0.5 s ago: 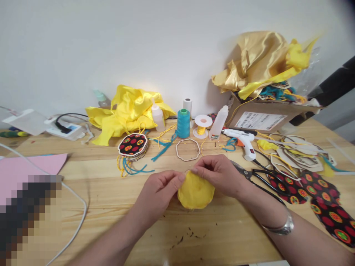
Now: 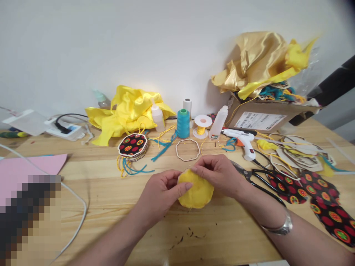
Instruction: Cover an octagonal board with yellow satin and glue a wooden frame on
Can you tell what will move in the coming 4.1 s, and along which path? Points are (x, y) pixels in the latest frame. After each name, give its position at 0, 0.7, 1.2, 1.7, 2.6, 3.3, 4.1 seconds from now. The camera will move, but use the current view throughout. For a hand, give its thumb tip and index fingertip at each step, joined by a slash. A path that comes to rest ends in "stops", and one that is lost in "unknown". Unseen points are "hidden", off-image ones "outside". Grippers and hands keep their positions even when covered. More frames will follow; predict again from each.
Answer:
yellow satin-covered octagonal board: (195, 189) (197, 193) (198, 186) (198, 186) (197, 188) (193, 187) (183, 173)
left hand: (193, 182)/(193, 179) (189, 175)/(195, 184) (191, 179)/(195, 182) (183, 170)/(190, 184) (192, 179)/(194, 180) (193, 183)/(193, 178) (180, 170)/(182, 169)
right hand: (192, 168)/(194, 176) (189, 175)/(191, 180) (193, 160)/(195, 170) (191, 170)/(193, 175) (190, 170)/(193, 176) (190, 169)/(193, 175) (217, 134)/(215, 152)

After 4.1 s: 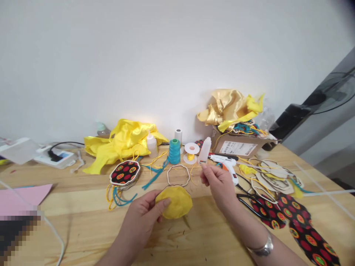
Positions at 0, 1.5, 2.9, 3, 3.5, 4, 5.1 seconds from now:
yellow satin-covered octagonal board: (174, 202) (173, 190) (175, 191) (175, 193) stops
tall translucent glue bottle: (205, 151) (206, 186) (216, 168) (221, 167) (209, 168) (209, 172) (202, 186)
left hand: (172, 199)/(174, 198) (170, 185)/(172, 185) (172, 189)/(175, 185) stops
right hand: (203, 164)/(203, 180) (206, 177)/(196, 158) (222, 181)/(214, 153) (239, 169)/(216, 150) (217, 164)/(205, 162) (213, 171)/(204, 165) (199, 196)/(199, 178)

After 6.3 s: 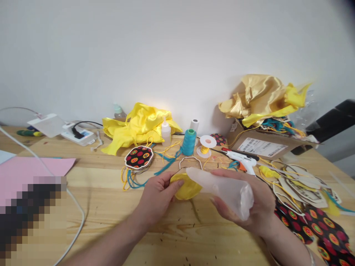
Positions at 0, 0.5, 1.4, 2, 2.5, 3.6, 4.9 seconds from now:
yellow satin-covered octagonal board: (186, 185) (185, 184) (186, 183) (187, 185) (188, 185) (191, 188) (197, 200)
tall translucent glue bottle: (223, 189) (226, 187) (228, 186) (263, 154) (236, 144) (219, 155) (221, 155)
left hand: (186, 180)/(188, 175) (185, 179)/(187, 175) (185, 180)/(187, 177) (186, 182)/(188, 180) (186, 182)/(186, 181) (189, 184)/(190, 183) (195, 194)/(196, 196)
right hand: (210, 197)/(212, 175) (217, 187)/(218, 175) (219, 186)/(220, 174) (231, 170)/(262, 153) (229, 155)/(243, 150) (215, 159)/(230, 142) (195, 186)/(200, 192)

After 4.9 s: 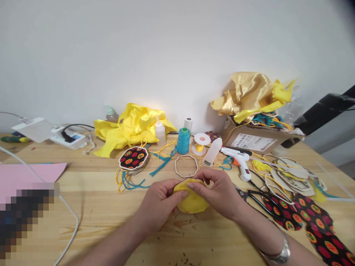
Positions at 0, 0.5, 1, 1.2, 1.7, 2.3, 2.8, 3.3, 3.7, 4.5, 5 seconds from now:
yellow satin-covered octagonal board: (191, 197) (193, 197) (193, 198) (192, 198) (193, 201) (193, 197) (192, 194) (188, 188) (188, 188) (184, 183) (186, 192)
left hand: (189, 191)/(191, 193) (190, 192)/(191, 193) (192, 193)/(193, 195) (192, 193)/(194, 194) (192, 196)/(197, 197) (191, 192)/(192, 193) (189, 189)/(189, 192) (186, 183)/(187, 183) (187, 184)/(188, 184) (181, 178)/(185, 176) (191, 189)/(191, 186)
right hand: (189, 183)/(195, 189) (190, 181)/(195, 189) (203, 166)/(197, 173) (186, 193)/(190, 180) (189, 184)/(196, 190) (206, 162)/(200, 173) (195, 174)/(194, 180) (199, 166)/(194, 176) (198, 169)/(196, 180) (194, 174)/(194, 181) (193, 178)/(194, 187)

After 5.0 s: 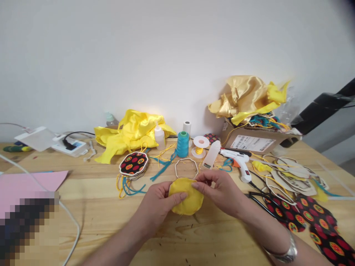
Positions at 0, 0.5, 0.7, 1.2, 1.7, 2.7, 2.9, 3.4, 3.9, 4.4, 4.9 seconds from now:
yellow satin-covered octagonal board: (186, 196) (181, 186) (181, 187) (183, 178) (183, 175) (179, 184) (180, 185) (184, 191) (185, 192) (185, 191) (183, 188)
left hand: (191, 193)/(191, 190) (182, 182)/(184, 180) (182, 183)/(185, 180) (184, 183)/(185, 181) (180, 180)/(183, 181) (181, 182)/(183, 176) (182, 183)/(183, 175) (188, 192)/(190, 179) (187, 192)/(190, 182) (187, 191)/(189, 178) (184, 187)/(185, 177)
right hand: (193, 181)/(195, 190) (188, 185)/(193, 191) (190, 184)/(199, 193) (196, 171)/(196, 186) (191, 182)/(202, 193) (188, 190)/(205, 197) (193, 179)/(199, 196) (193, 185)/(197, 187) (194, 183)/(200, 191) (201, 174)/(198, 186) (198, 180)/(197, 182)

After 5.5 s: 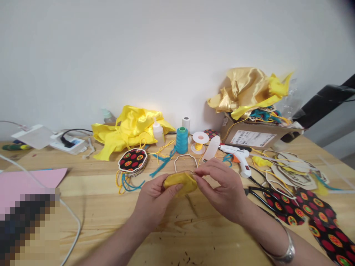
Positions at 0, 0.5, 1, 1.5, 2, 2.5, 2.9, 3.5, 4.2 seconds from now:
left hand: (183, 184)/(185, 175) (183, 185)/(186, 181) (183, 187)/(186, 186) (185, 186)/(187, 183) (183, 187)/(187, 184) (184, 188)/(186, 189) (185, 186)/(187, 186) (182, 188)/(186, 188) (186, 188)/(188, 189)
right hand: (198, 175)/(194, 177) (199, 177)/(196, 177) (198, 180)/(199, 180) (198, 174)/(194, 175) (195, 177)/(194, 178) (197, 175)/(196, 180) (198, 175)/(193, 177) (196, 177)/(194, 180) (197, 176)/(197, 184)

